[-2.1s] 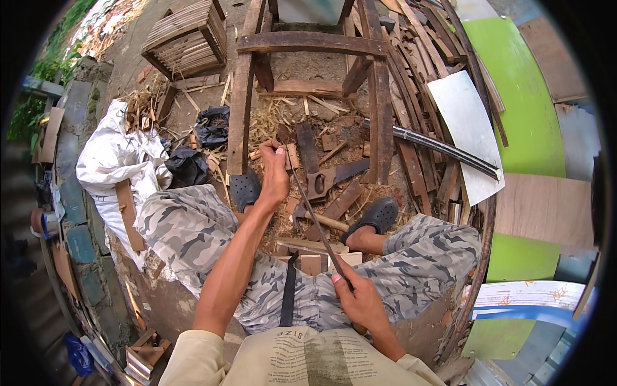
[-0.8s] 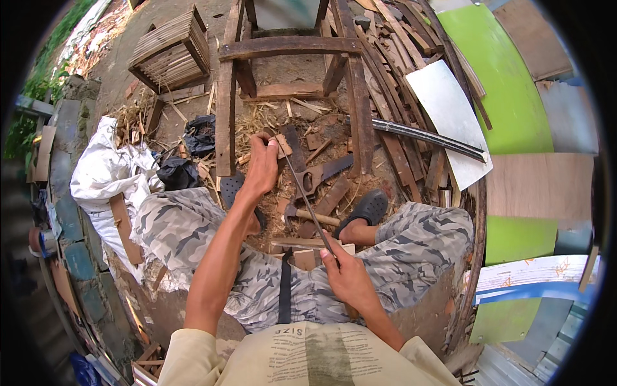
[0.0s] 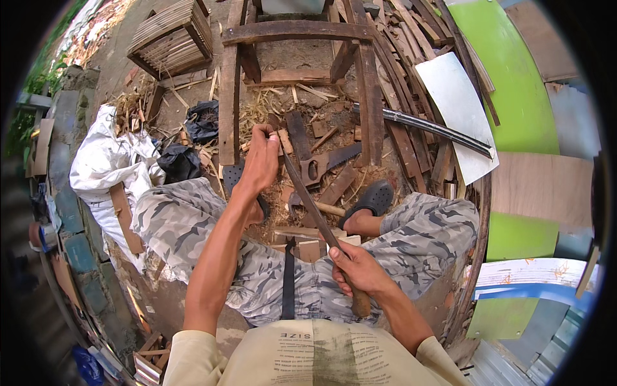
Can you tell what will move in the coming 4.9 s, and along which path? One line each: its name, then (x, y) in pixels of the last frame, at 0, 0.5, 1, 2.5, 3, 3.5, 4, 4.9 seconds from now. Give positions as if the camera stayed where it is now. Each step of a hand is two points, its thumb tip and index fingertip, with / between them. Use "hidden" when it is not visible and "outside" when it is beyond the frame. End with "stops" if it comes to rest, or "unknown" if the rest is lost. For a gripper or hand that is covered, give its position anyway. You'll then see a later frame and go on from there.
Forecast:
long rusty machete: (319, 220) (318, 218) (314, 218) (307, 224) (314, 224) (342, 156) (349, 155) (327, 143)
notched wooden piece: (284, 143) (288, 145) (284, 144) (277, 148) (293, 145) (276, 136) (291, 133) (313, 135)
left hand: (271, 135)/(270, 133) (274, 140)/(273, 138) (270, 138)/(267, 133) (262, 140)/(263, 140) (279, 131)/(277, 130) (266, 111)/(282, 117) (264, 113)/(294, 123) (296, 103)/(321, 121)
right hand: (330, 249)/(321, 240) (325, 249)/(325, 231) (323, 252)/(321, 234) (310, 272)/(306, 239) (314, 272)/(316, 241) (335, 203)/(334, 184) (342, 186)/(340, 175) (326, 175)/(326, 161)

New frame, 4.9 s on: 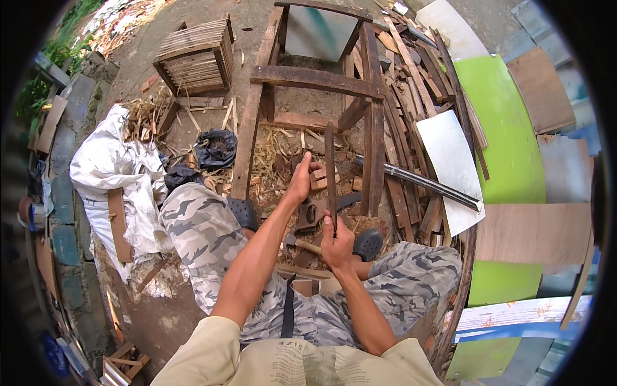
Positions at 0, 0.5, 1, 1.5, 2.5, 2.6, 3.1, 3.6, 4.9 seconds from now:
long rusty machete: (332, 191) (328, 186) (347, 180) (334, 189) (325, 186) (326, 185) (325, 185) (327, 193) (351, 159)
left hand: (306, 150)/(325, 169) (304, 151)/(323, 172) (302, 150)/(320, 165) (311, 154)/(325, 171) (301, 149)/(321, 165) (300, 147)/(320, 162) (302, 149)/(320, 166) (302, 148)/(319, 165) (319, 183)/(310, 171)
right hand: (328, 219)/(329, 207) (322, 212)/(320, 209) (338, 215)/(331, 214) (323, 213)/(315, 217) (320, 209)/(308, 221) (327, 209)/(318, 218) (315, 205)/(313, 212) (326, 207)/(310, 225) (332, 177)/(337, 176)

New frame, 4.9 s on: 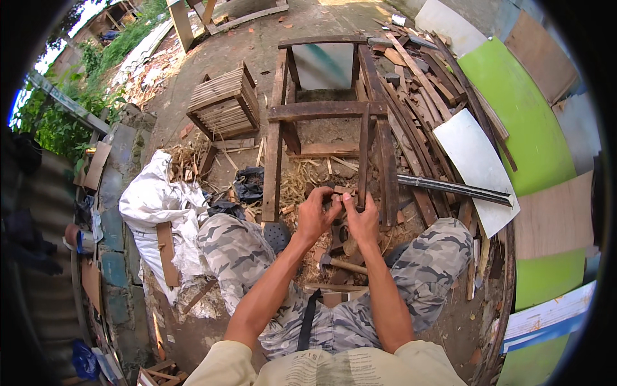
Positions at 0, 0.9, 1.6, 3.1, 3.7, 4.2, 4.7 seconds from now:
long rusty machete: (363, 176) (374, 208) (370, 240) (368, 219) (347, 201) (372, 207) (343, 200)
notched wooden piece: (335, 201) (343, 193) (345, 186) (338, 197) (333, 198) (332, 196) (330, 194)
left hand: (338, 200)/(329, 191) (328, 166)/(347, 181) (335, 162)/(346, 173) (324, 170)/(339, 186) (321, 171)/(337, 187) (314, 169)/(333, 181) (315, 168)/(335, 182)
right hand: (346, 193)/(354, 193) (377, 233)/(377, 233) (378, 262)/(381, 260) (367, 244)/(367, 244) (341, 222)/(342, 224) (347, 218)/(346, 218) (343, 219)/(336, 230)

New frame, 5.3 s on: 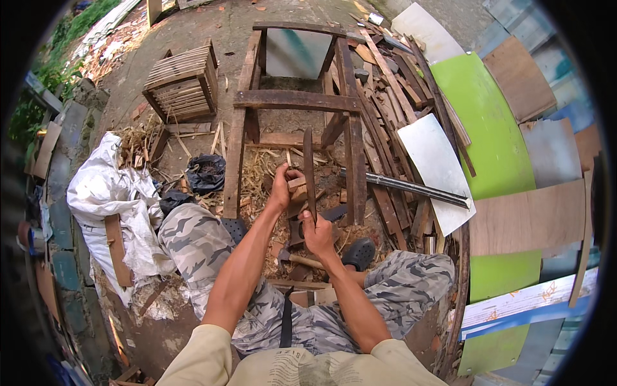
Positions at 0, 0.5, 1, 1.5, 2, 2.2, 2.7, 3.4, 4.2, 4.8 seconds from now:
long rusty machete: (311, 195) (355, 199) (314, 193) (306, 192) (314, 194) (326, 198) (337, 236) (337, 235) (342, 228) (313, 198)
left hand: (284, 161)/(302, 178) (280, 157)/(298, 169) (285, 159)/(301, 171) (278, 158)/(296, 170) (283, 157)/(298, 167) (272, 156)/(290, 161) (275, 159)/(293, 169) (282, 165)/(297, 178) (284, 165)/(302, 180) (289, 167)/(307, 181)
right hand: (304, 212)/(303, 216) (322, 212)/(315, 212) (311, 211)/(306, 225) (303, 209)/(304, 214) (312, 211)/(309, 226) (322, 223)/(322, 227) (343, 257)/(348, 266) (351, 262)/(354, 270) (340, 260)/(337, 262) (310, 220)/(311, 222)

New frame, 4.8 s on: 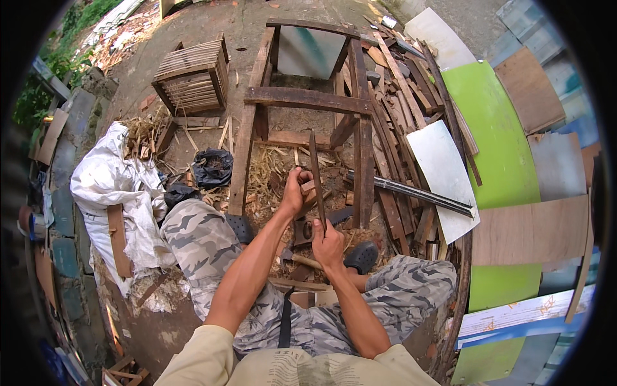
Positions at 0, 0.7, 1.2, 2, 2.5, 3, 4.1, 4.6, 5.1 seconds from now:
long rusty machete: (319, 198) (340, 197) (325, 197) (318, 194) (346, 201) (321, 195) (316, 195) (329, 192) (316, 198)
notched wooden piece: (308, 193) (322, 195) (313, 195) (306, 189) (311, 191) (303, 187) stops
left hand: (297, 166)/(314, 181) (309, 168)/(326, 187) (300, 167)/(317, 183) (295, 162)/(312, 179) stops
right hand: (315, 220)/(316, 222) (339, 228)/(333, 232) (320, 217)/(320, 221) (314, 213)/(313, 219) (322, 217)/(318, 219) (323, 207)/(314, 229) (312, 214)/(312, 220) (325, 214)/(322, 222) (312, 211)/(302, 230)

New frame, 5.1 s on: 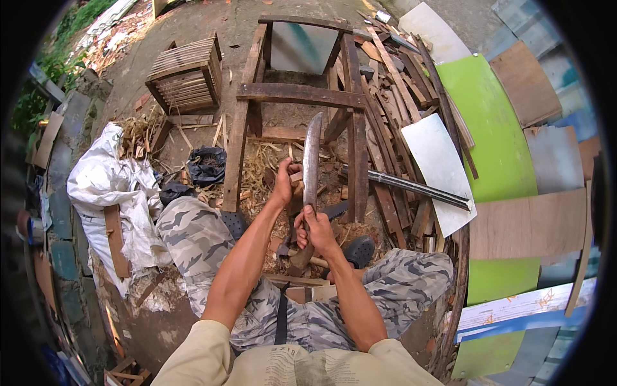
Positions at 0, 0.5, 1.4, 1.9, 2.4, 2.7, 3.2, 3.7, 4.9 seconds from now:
long rusty machete: (309, 193) (315, 196) (326, 227) (323, 227) (330, 227) (327, 227) (328, 227) (337, 231) (353, 233)
left hand: (286, 155)/(305, 171) (291, 157)/(309, 173) (276, 148)/(293, 157) (275, 147)/(291, 156) (278, 146)/(294, 156) (276, 148)/(294, 159) (276, 147)/(293, 157) (293, 155)/(304, 166) (297, 164)/(307, 174)
right hand: (305, 206)/(297, 226) (310, 213)/(309, 222) (337, 251)/(342, 265) (335, 251)/(340, 267) (339, 249)/(344, 265) (338, 251)/(344, 268) (338, 251)/(343, 267) (345, 256)/(355, 271) (365, 252)/(378, 265)

